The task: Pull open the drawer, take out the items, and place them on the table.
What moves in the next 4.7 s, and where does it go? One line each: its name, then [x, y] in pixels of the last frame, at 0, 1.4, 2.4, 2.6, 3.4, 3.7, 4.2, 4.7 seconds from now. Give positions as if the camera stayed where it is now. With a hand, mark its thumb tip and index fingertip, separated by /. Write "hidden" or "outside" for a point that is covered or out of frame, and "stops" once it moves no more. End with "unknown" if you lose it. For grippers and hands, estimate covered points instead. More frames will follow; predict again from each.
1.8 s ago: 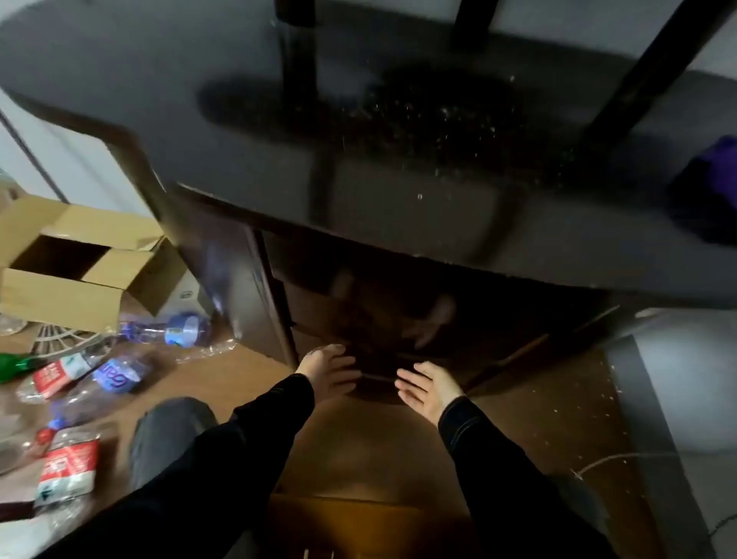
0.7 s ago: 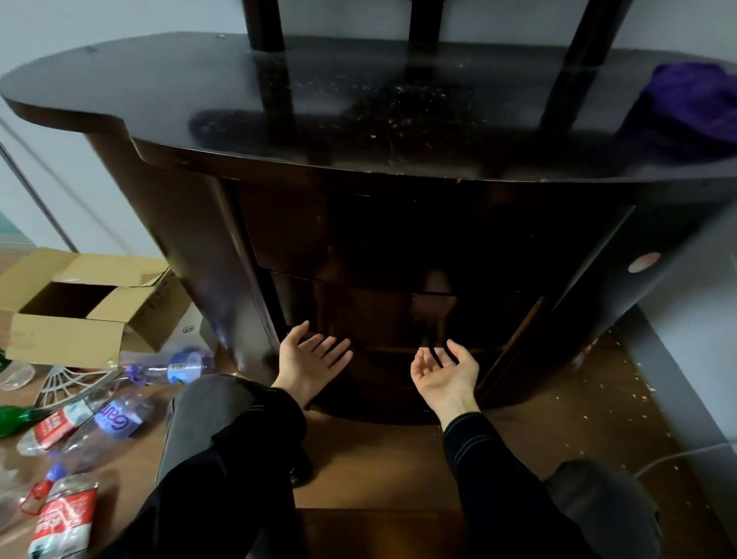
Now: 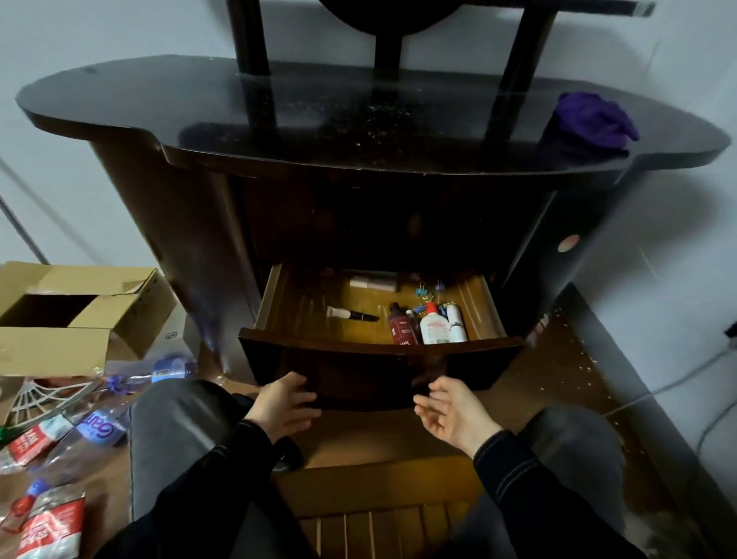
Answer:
wooden drawer: [380, 328] [387, 364] [386, 356] stops
dark red spray bottle: [401, 327] [401, 327] [402, 384] [413, 367] [410, 369] [413, 366] [420, 355] [424, 311]
gray-beige cosmetic tube: [374, 280] [374, 280] [374, 280] [374, 280] hidden hidden hidden [356, 281]
left hand: [304, 378]/[308, 382] [353, 448]/[345, 424] [346, 427]/[348, 417] [341, 434]/[349, 430] [378, 435]/[376, 428] [392, 430]/[390, 404] [382, 407]/[369, 407] [345, 300]/[343, 313]
right hand: [428, 388]/[421, 394] [412, 443]/[420, 428] [384, 384]/[392, 366] [393, 360]/[402, 353] [391, 361]/[402, 354] [394, 356]/[405, 351] [406, 341]/[417, 338] [405, 298]/[417, 276]

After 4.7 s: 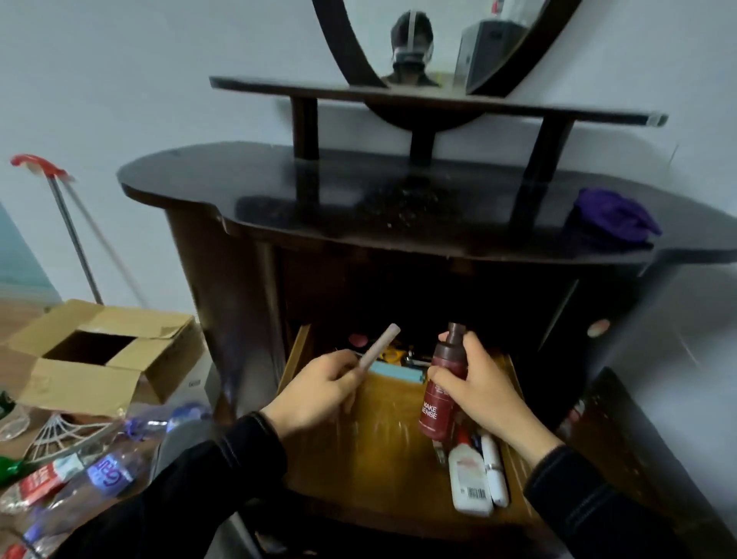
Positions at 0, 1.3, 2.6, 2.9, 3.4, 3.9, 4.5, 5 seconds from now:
dark red spray bottle: [443, 386] [361, 153] [352, 155] stops
gray-beige cosmetic tube: [378, 348] hidden [325, 178] stops
cream cosmetic tube: [393, 433] [393, 433] [393, 433] [393, 433] [393, 433] [393, 433] [405, 476] [406, 416]
black tube with pale cap: [408, 522] [408, 522] [408, 522] [408, 522] [398, 508] [404, 474] [379, 445] [370, 398]
left hand: [365, 367]/[362, 380] [333, 180]/[321, 170] [376, 406]/[371, 409] [381, 428]/[380, 438] [383, 438]/[379, 450] [391, 454]/[392, 448] [383, 432]/[368, 429] [380, 402]/[368, 400]
right hand: [425, 370]/[438, 349] [339, 180]/[361, 156] [422, 412]/[415, 419] [395, 490]/[397, 489] [405, 500]/[410, 488] [396, 473]/[411, 460] [413, 523]/[418, 526] [395, 462]/[400, 462]

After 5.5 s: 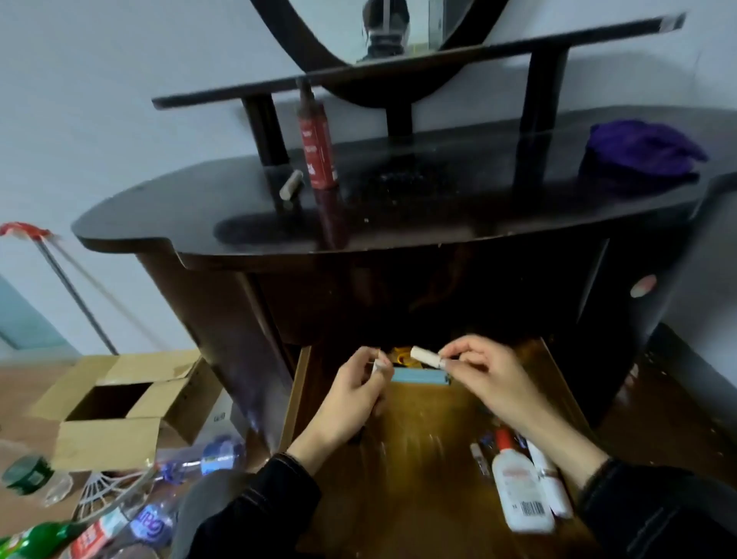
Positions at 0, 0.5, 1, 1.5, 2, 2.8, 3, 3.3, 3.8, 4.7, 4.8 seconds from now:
cream cosmetic tube: [434, 358] [385, 148] [346, 171] [341, 164] [348, 158] [365, 178] [341, 182] stops
black tube with pale cap: [377, 369] [297, 147] [316, 174] hidden hidden [377, 176] [367, 181] [368, 180] [359, 186] stops
left hand: [387, 360]/[389, 370] [318, 158]/[314, 165] [332, 191]/[331, 156] [296, 120]/[313, 113] [292, 121]/[314, 111] [296, 183]/[304, 177] [293, 185]/[298, 173] [289, 178]/[296, 172] [282, 192]/[293, 185] [440, 434]/[451, 445] [444, 438]/[453, 448]
right hand: [441, 364]/[440, 361] [392, 150]/[390, 149] [342, 168]/[356, 166] [343, 158]/[340, 170] [318, 183]/[318, 185] [387, 162]/[386, 184] [391, 173]/[374, 172] [382, 188]/[365, 172] [381, 204]/[373, 196] [491, 430]/[488, 416] [489, 429]/[489, 411]

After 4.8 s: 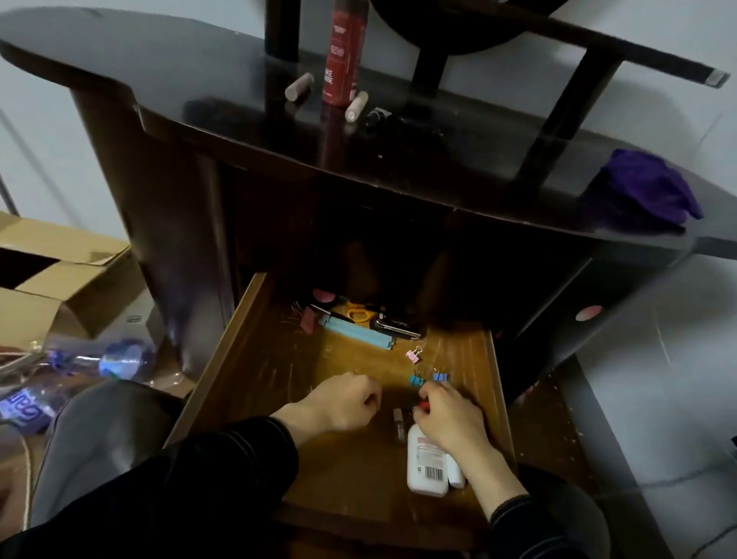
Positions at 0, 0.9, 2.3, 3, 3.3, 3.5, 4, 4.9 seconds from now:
white bottle with red cap: [427, 456] [393, 464] [374, 402] [395, 346] [438, 130] [418, 118] [424, 127] [407, 128]
white container with silver band: [456, 470] [456, 470] [440, 486] [463, 397] [551, 175] [518, 122] [461, 133] [440, 134]
left hand: [373, 396]/[378, 407] [393, 443]/[393, 431] [389, 419]/[385, 408] [423, 352]/[410, 330] [472, 119]/[454, 67] [439, 108]/[423, 79] [440, 125]/[426, 114] [395, 122]/[401, 104]
right hand: [414, 397]/[419, 382] [384, 408]/[397, 412] [409, 474]/[419, 443] [449, 375]/[456, 366] [583, 145]/[562, 155] [552, 107]/[539, 124] [468, 123]/[478, 128] [434, 144]/[441, 118]

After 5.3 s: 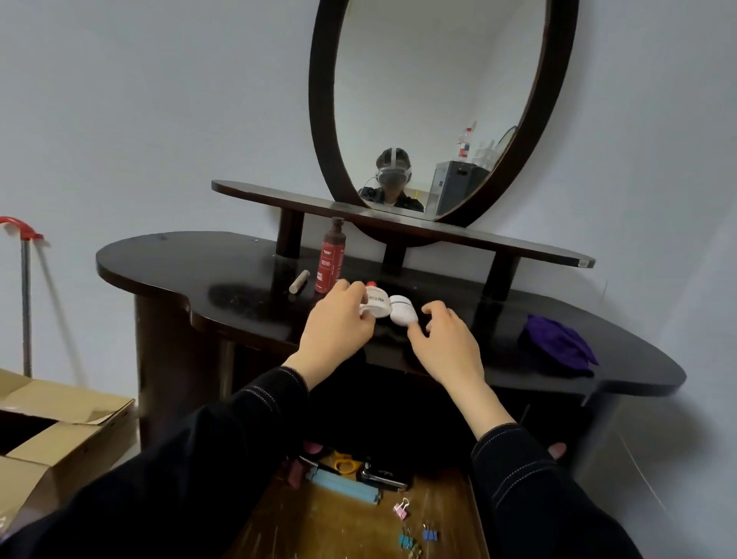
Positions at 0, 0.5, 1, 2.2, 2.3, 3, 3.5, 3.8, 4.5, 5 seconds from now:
yellow binder clip: outside outside hidden hidden hidden outside outside outside stops
blue binder clip: hidden hidden hidden hidden hidden hidden hidden [354, 551] [327, 558] outside
blue binder clip: outside outside hidden hidden hidden hidden hidden hidden hidden [354, 553]
left hand: [364, 309]/[362, 303] [359, 499]/[367, 500] [357, 555]/outside outside outside [347, 539]/outside [351, 542]/[360, 555] [346, 537]/[355, 556] stops
right hand: [414, 320]/[423, 312] [416, 513]/[411, 499] outside outside outside [372, 534]/[370, 536] outside [363, 543]/[361, 541] outside [361, 558]/[358, 552]

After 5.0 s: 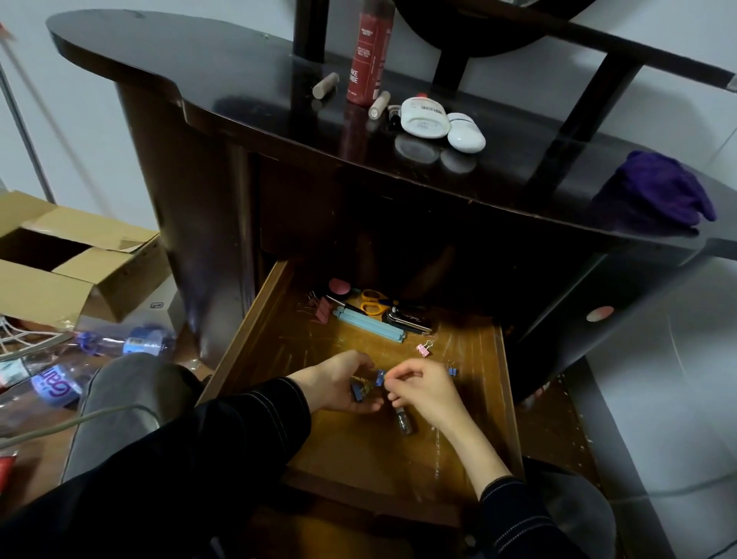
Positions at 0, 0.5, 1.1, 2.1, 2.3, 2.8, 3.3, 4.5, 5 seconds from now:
yellow binder clip: [370, 381] [373, 383] [365, 382] [366, 372] [362, 366] hidden hidden [297, 97] [298, 90]
blue binder clip: [358, 391] [359, 385] [355, 386] [357, 374] [352, 370] hidden hidden hidden [273, 88]
blue binder clip: [380, 378] [364, 377] [358, 378] hidden hidden hidden hidden hidden [274, 71]
yellow binder clip: hidden hidden [394, 386] hidden hidden hidden hidden hidden [291, 74]
teal binder clip: [425, 372] [425, 372] hidden hidden [388, 433] [415, 328] [341, 98] [328, 101] [330, 91]
left hand: [375, 369]/[378, 378] [378, 378]/[384, 381] [376, 373]/[378, 377] [386, 369]/[383, 368] [374, 363]/[378, 363] [374, 304]/[380, 298] [284, 88]/[281, 88] [298, 109]/[310, 56] [276, 119]/[260, 74]
right hand: [386, 382]/[384, 377] [430, 371]/[439, 354] [393, 377]/[397, 381] [386, 442]/[383, 431] [388, 433]/[387, 430] [408, 333]/[421, 338] [339, 101]/[348, 114] [327, 108]/[337, 106] [366, 140]/[360, 113]

